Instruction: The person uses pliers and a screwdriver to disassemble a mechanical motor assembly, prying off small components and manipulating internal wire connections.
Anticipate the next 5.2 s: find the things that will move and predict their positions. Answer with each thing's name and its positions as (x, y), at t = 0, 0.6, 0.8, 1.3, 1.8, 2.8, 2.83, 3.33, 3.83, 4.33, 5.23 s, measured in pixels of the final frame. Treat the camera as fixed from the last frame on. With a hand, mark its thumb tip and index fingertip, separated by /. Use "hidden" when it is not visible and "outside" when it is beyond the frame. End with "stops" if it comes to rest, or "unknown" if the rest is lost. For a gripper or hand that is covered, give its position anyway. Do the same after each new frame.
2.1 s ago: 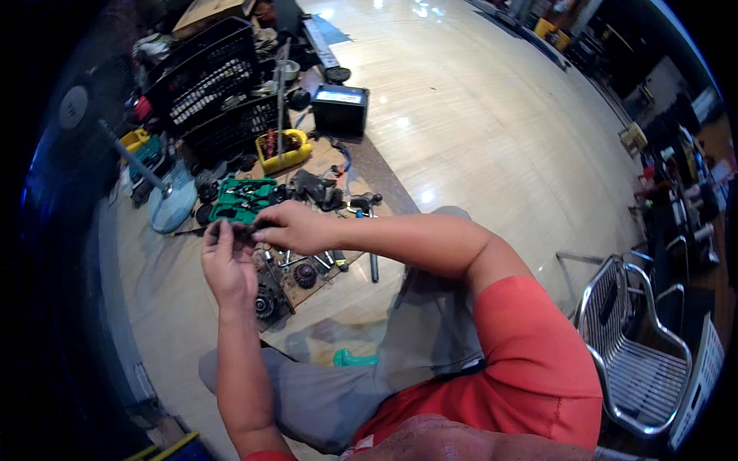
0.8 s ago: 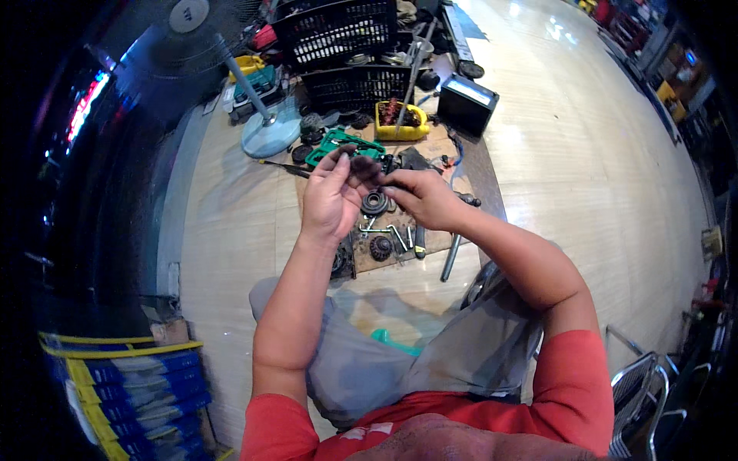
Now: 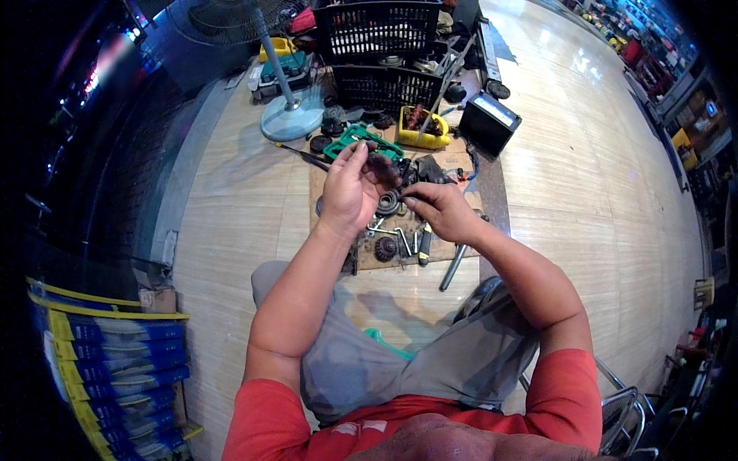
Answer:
small dark motor component with thin wire: (369, 145) (405, 178) (414, 200) (401, 184) (387, 167) (392, 174) (397, 178) (403, 190) (383, 165) (383, 163) (381, 155)
left hand: (359, 146)/(370, 143) (397, 176)/(407, 179) (410, 199)/(416, 204) (396, 179)/(400, 180) (380, 166)/(390, 163) (382, 170)/(392, 172) (388, 176)/(398, 179) (397, 187)/(402, 190) (376, 166)/(383, 163) (377, 165)/(385, 161) (375, 160)/(383, 155)
right hand: (410, 203)/(404, 197) (424, 205)/(423, 198) (427, 195)/(434, 193) (409, 193)/(412, 194) (399, 199)/(401, 198) (409, 204)/(408, 197) (412, 203)/(411, 196) (414, 195)/(415, 189) (400, 201)/(400, 199) (394, 198)/(402, 184) (401, 189)/(402, 185)

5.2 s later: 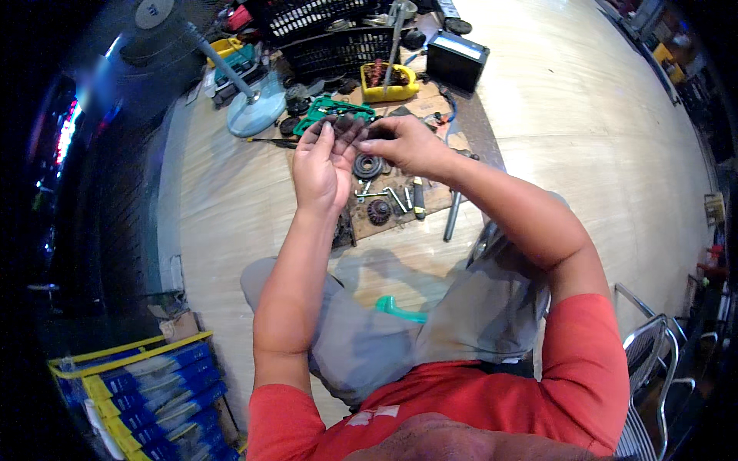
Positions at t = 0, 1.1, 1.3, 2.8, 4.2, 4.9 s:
small dark motor component with thin wire: (331, 121) (379, 162) (369, 147) (384, 164) (361, 138) (375, 142)
left hand: (326, 127)/(333, 120) (377, 165)/(384, 166) (362, 148)/(372, 146) (378, 166)/(388, 163) (353, 142)/(361, 131) (373, 146)/(384, 136)
right hand: (363, 150)/(364, 146) (386, 152)/(394, 144) (378, 155)/(383, 148) (395, 145)/(398, 138) (366, 166)/(366, 157) (374, 169)/(370, 146)

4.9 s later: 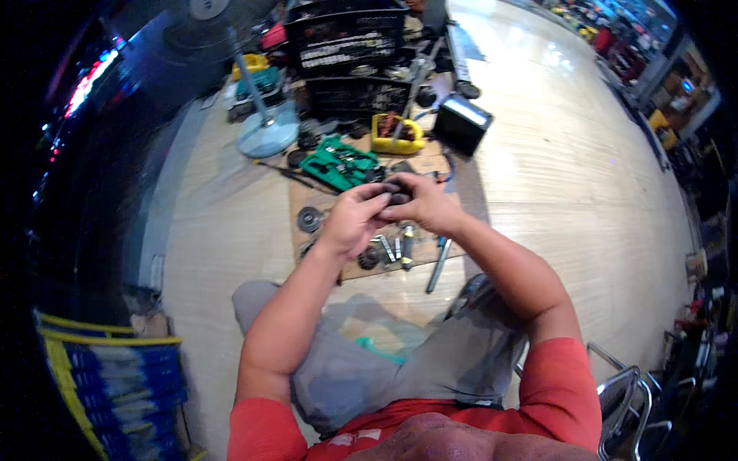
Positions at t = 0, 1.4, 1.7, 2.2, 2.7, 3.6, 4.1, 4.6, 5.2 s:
small dark motor component with thin wire: (391, 191) (345, 168) (364, 176) (394, 215) (377, 192) (384, 185) (398, 192) (402, 196) (342, 165)
left hand: (388, 195)/(399, 187) (340, 171)/(348, 166) (355, 178)/(367, 173) (389, 215)/(395, 215) (370, 188)/(379, 186) (374, 187)/(384, 183) (397, 200)/(403, 192) (392, 208)/(400, 200) (338, 167)/(346, 160)
right hand: (387, 214)/(385, 194) (375, 215)/(375, 217) (390, 213)/(391, 206) (406, 196)/(409, 189) (384, 209)/(387, 205) (395, 192)/(386, 189) (402, 189)/(391, 187) (408, 192)/(391, 185) (377, 216)/(374, 213)

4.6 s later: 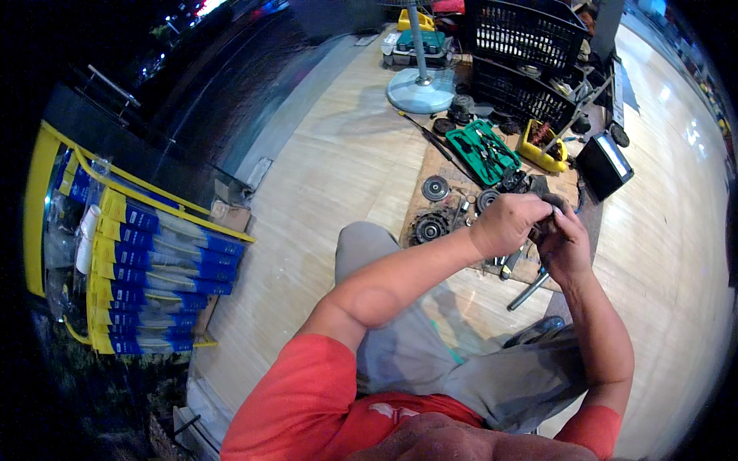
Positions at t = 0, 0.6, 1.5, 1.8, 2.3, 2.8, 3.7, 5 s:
small dark motor component with thin wire: (551, 211) (507, 154) (527, 214) (526, 201) (514, 169) (505, 159) (525, 181) (524, 181)
left hand: (537, 217)/(548, 213) (504, 154)/(514, 151) (522, 215)/(526, 217) (519, 201)/(524, 200) (511, 168)/(520, 165) (499, 158)/(510, 155) (520, 181)/(532, 176) (521, 178)/(527, 171)
right hand: (558, 210)/(545, 196) (517, 218)/(514, 214) (542, 211)/(547, 205) (532, 211)/(535, 208) (513, 213)/(516, 210) (513, 213)/(513, 208) (523, 207)/(533, 182) (521, 201)/(529, 201)

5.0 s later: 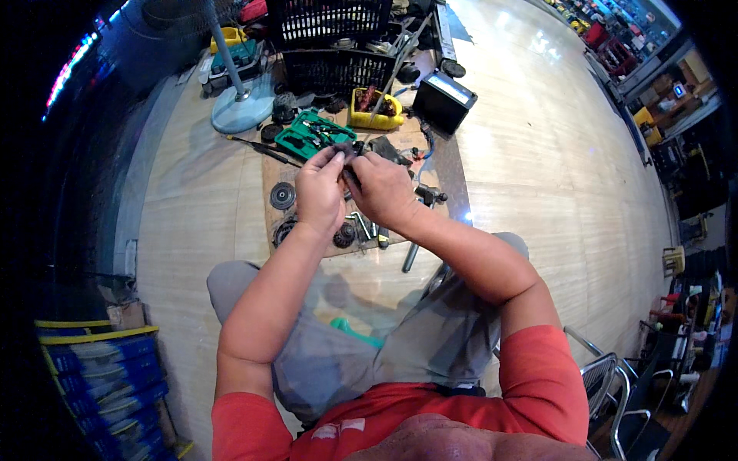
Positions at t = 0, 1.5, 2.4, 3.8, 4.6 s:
small dark motor component with thin wire: (345, 154) (326, 138) (344, 158) (349, 163) (357, 178)
left hand: (340, 153)/(345, 144) (320, 143)/(333, 139) (337, 156)/(345, 154) (341, 162)/(353, 163) (352, 179)/(353, 178)
right hand: (349, 175)/(358, 171) (352, 184)/(359, 178) (356, 178)/(362, 174) (363, 197)/(360, 187) (365, 177)/(375, 166)

